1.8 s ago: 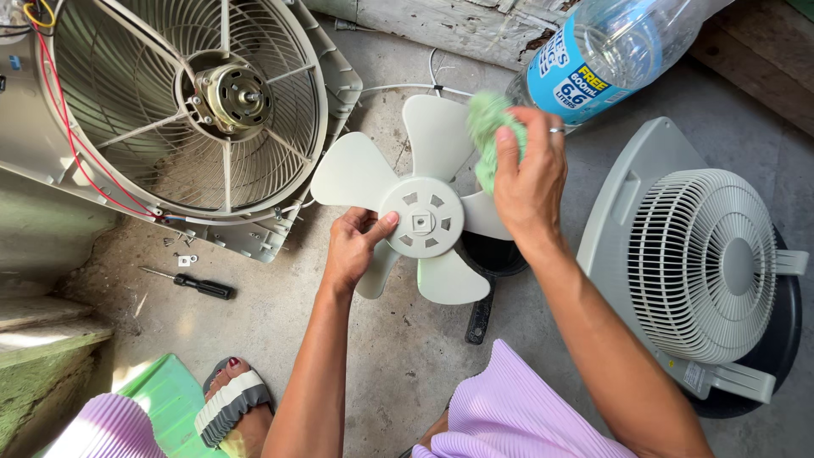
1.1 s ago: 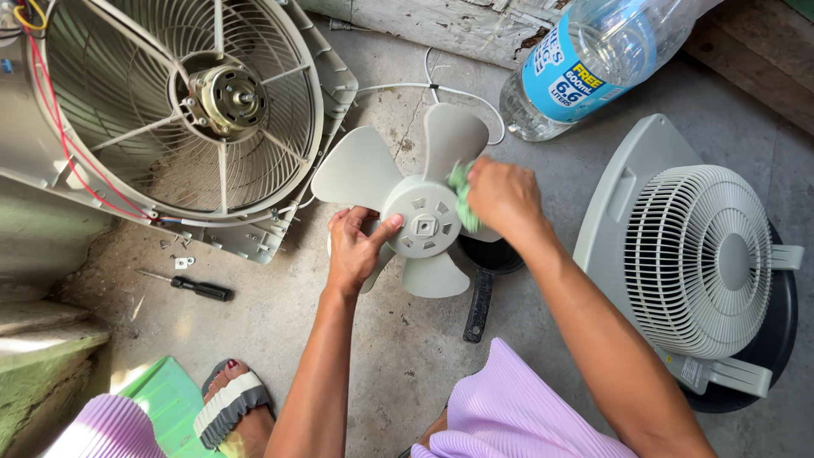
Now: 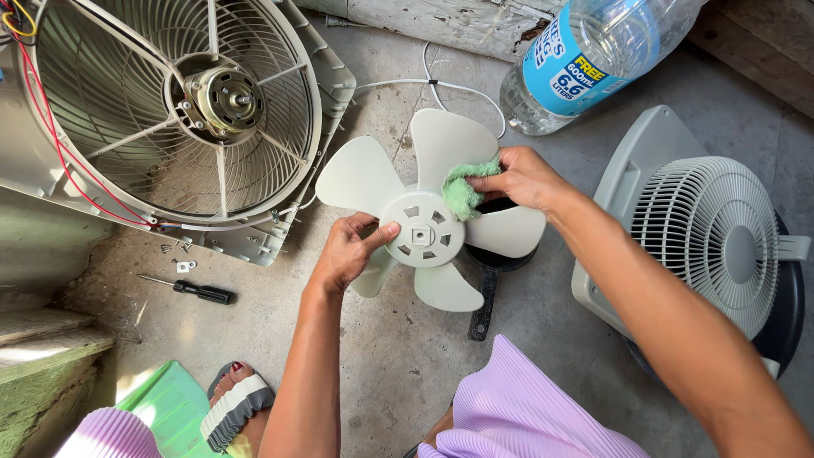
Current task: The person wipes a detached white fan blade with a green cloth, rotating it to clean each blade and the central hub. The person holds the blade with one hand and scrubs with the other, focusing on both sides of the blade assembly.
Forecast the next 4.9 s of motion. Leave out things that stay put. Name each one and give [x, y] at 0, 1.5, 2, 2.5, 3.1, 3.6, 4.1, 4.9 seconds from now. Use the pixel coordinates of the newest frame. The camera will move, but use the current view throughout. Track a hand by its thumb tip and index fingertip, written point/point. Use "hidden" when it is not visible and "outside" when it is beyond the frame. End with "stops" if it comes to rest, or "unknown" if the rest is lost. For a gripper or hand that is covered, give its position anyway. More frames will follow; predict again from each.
white five-blade fan propeller: [421, 230] [416, 250] [421, 243] [408, 227] [407, 229] [404, 227] [401, 219] [424, 228]
green cloth: [466, 187] [450, 157] [457, 155] [455, 197] [463, 211] [464, 224] [484, 203] [471, 175]
left hand: [399, 229]/[393, 231] [392, 244]/[394, 239] [398, 238]/[394, 242] [384, 221]/[378, 228] [384, 221]/[382, 224] [377, 216]/[380, 220] [373, 210]/[374, 216] [376, 181]/[338, 181]
right hand: [470, 181]/[463, 177] [454, 173]/[452, 147] [461, 175]/[460, 137] [471, 207]/[458, 181] [456, 232]/[465, 200] [451, 226]/[462, 211] [474, 206]/[478, 193] [469, 179]/[464, 157]

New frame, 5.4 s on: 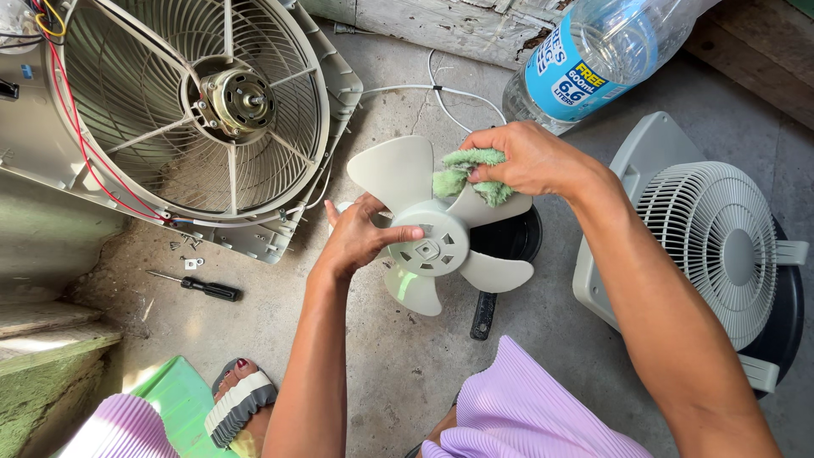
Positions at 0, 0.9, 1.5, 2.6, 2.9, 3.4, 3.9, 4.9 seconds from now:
white five-blade fan propeller: [427, 240] [411, 234] [413, 220] [417, 234] [419, 233] [409, 235] [419, 234] [411, 215]
green cloth: [472, 173] [503, 165] [486, 188] [460, 210] [483, 179] [524, 129] [503, 141] [517, 141]
left hand: [424, 240]/[405, 219] [394, 209]/[387, 216] [387, 205]/[386, 205] [395, 219]/[388, 225] [401, 222]/[389, 233] [386, 220]/[382, 233] [395, 218]/[391, 232] [387, 203]/[385, 205]
right hand: [470, 182]/[457, 163] [490, 169]/[491, 146] [491, 167]/[462, 166] [458, 202]/[455, 196] [485, 168]/[478, 166] [539, 120]/[534, 107] [502, 135]/[499, 129] [507, 148]/[531, 119]

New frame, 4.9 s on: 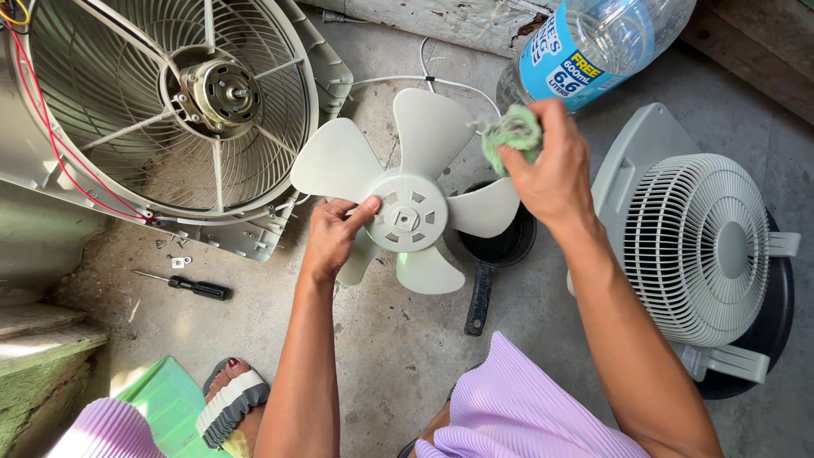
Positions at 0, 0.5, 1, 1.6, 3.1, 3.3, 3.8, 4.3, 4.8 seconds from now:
white five-blade fan propeller: [404, 212] [404, 209] [406, 211] [404, 215] [397, 202] [404, 197] [415, 207] [426, 228] [415, 220]
green cloth: [511, 137] [446, 190] [431, 186] [450, 210] [501, 157] [514, 156] [511, 147] [506, 149] [498, 181]
left hand: [379, 201]/[378, 202] [383, 200]/[380, 202] [377, 192]/[378, 209] [382, 194]/[381, 200] [361, 188]/[369, 211] [373, 189]/[374, 206] [383, 190]/[311, 147] [423, 219]/[396, 206] [392, 211]/[389, 212]
right hand: [501, 144]/[525, 115] [456, 195]/[453, 163] [449, 198]/[450, 172] [452, 232]/[456, 208] [482, 164]/[486, 138] [493, 150]/[498, 135] [491, 150]/[503, 135] [481, 156]/[488, 141] [519, 162]/[502, 164]

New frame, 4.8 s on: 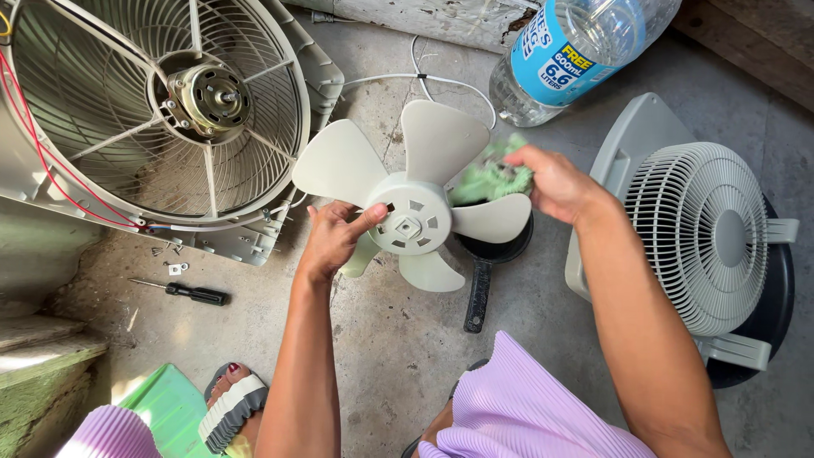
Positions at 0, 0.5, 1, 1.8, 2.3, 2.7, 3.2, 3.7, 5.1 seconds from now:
white five-blade fan propeller: [408, 216] [405, 207] [409, 207] [411, 217] [405, 233] [407, 232] [405, 228] [399, 225] [389, 218]
green cloth: [491, 176] [472, 152] [458, 165] [480, 141] [469, 163] [438, 136] [426, 154] [438, 200] [445, 221]
left hand: [385, 208]/[383, 209] [382, 202]/[381, 208] [397, 205]/[386, 194] [394, 217]/[380, 225] [396, 232]/[373, 235] [397, 230]/[376, 233] [381, 219]/[379, 231] [377, 215]/[375, 216] [369, 204]/[366, 211]
right hand: [512, 155]/[495, 159] [490, 130]/[509, 124] [455, 184]/[450, 161] [468, 166]/[466, 129] [477, 172]/[460, 136] [446, 153]/[436, 119] [433, 172]/[419, 141] [460, 199]/[442, 183] [443, 222]/[438, 191]

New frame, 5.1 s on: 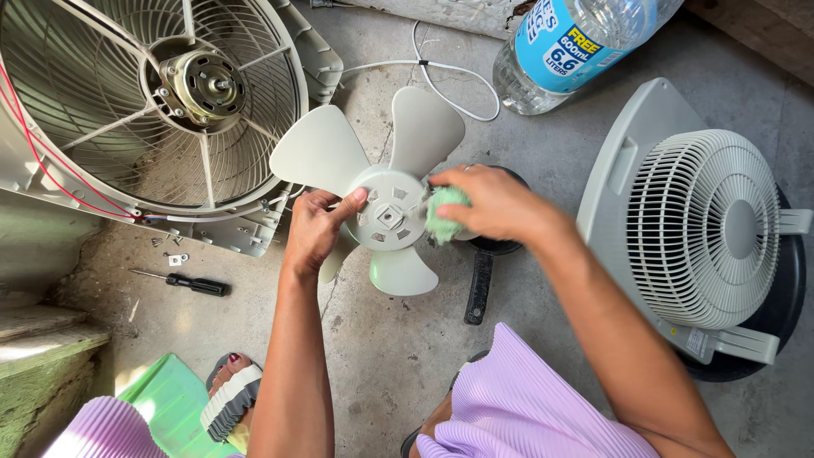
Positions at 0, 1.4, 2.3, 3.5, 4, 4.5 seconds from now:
white five-blade fan propeller: [387, 210] [369, 199] [383, 190] [384, 189] [382, 192] [354, 167]
green cloth: [444, 212] [487, 170] [469, 169] [468, 141] [444, 147] [464, 124]
left hand: [366, 195]/[363, 203] [333, 184]/[339, 211] [358, 183]/[358, 196] [345, 179]/[362, 193] [342, 184]/[363, 193] [322, 169]/[358, 172]
right hand: [441, 213]/[437, 182] [494, 146]/[466, 126] [470, 137]/[490, 127] [480, 124]/[476, 99] [434, 183]/[410, 145] [432, 165]/[418, 162]

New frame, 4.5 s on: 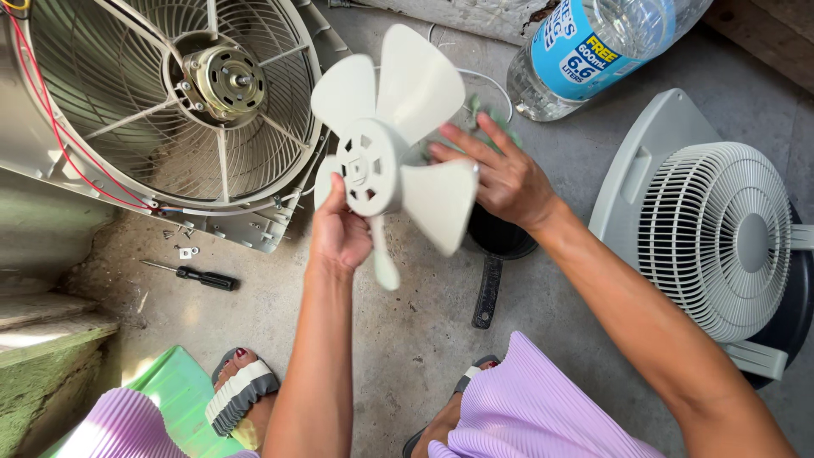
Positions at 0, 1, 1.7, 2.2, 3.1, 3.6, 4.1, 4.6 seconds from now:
white five-blade fan propeller: [369, 167] [401, 179] [415, 178] [405, 195] [414, 207] [412, 211] [397, 181] [394, 172]
green cloth: [483, 127] [463, 188] [504, 188] [512, 223] [464, 157] [454, 187] [460, 185] [464, 190]
left hand: [337, 167]/[372, 172] [365, 174]/[391, 179] [379, 174]/[388, 196] [374, 184]/[374, 203] [388, 195]/[385, 206] [393, 190]/[385, 200] [363, 174]/[373, 196] [353, 167]/[367, 190]
right hand: [449, 167]/[435, 164] [459, 190]/[448, 174] [514, 175]/[505, 164] [515, 216]/[513, 208] [476, 171]/[485, 155] [445, 211]/[459, 167] [454, 199]/[462, 165] [460, 200]/[465, 182]

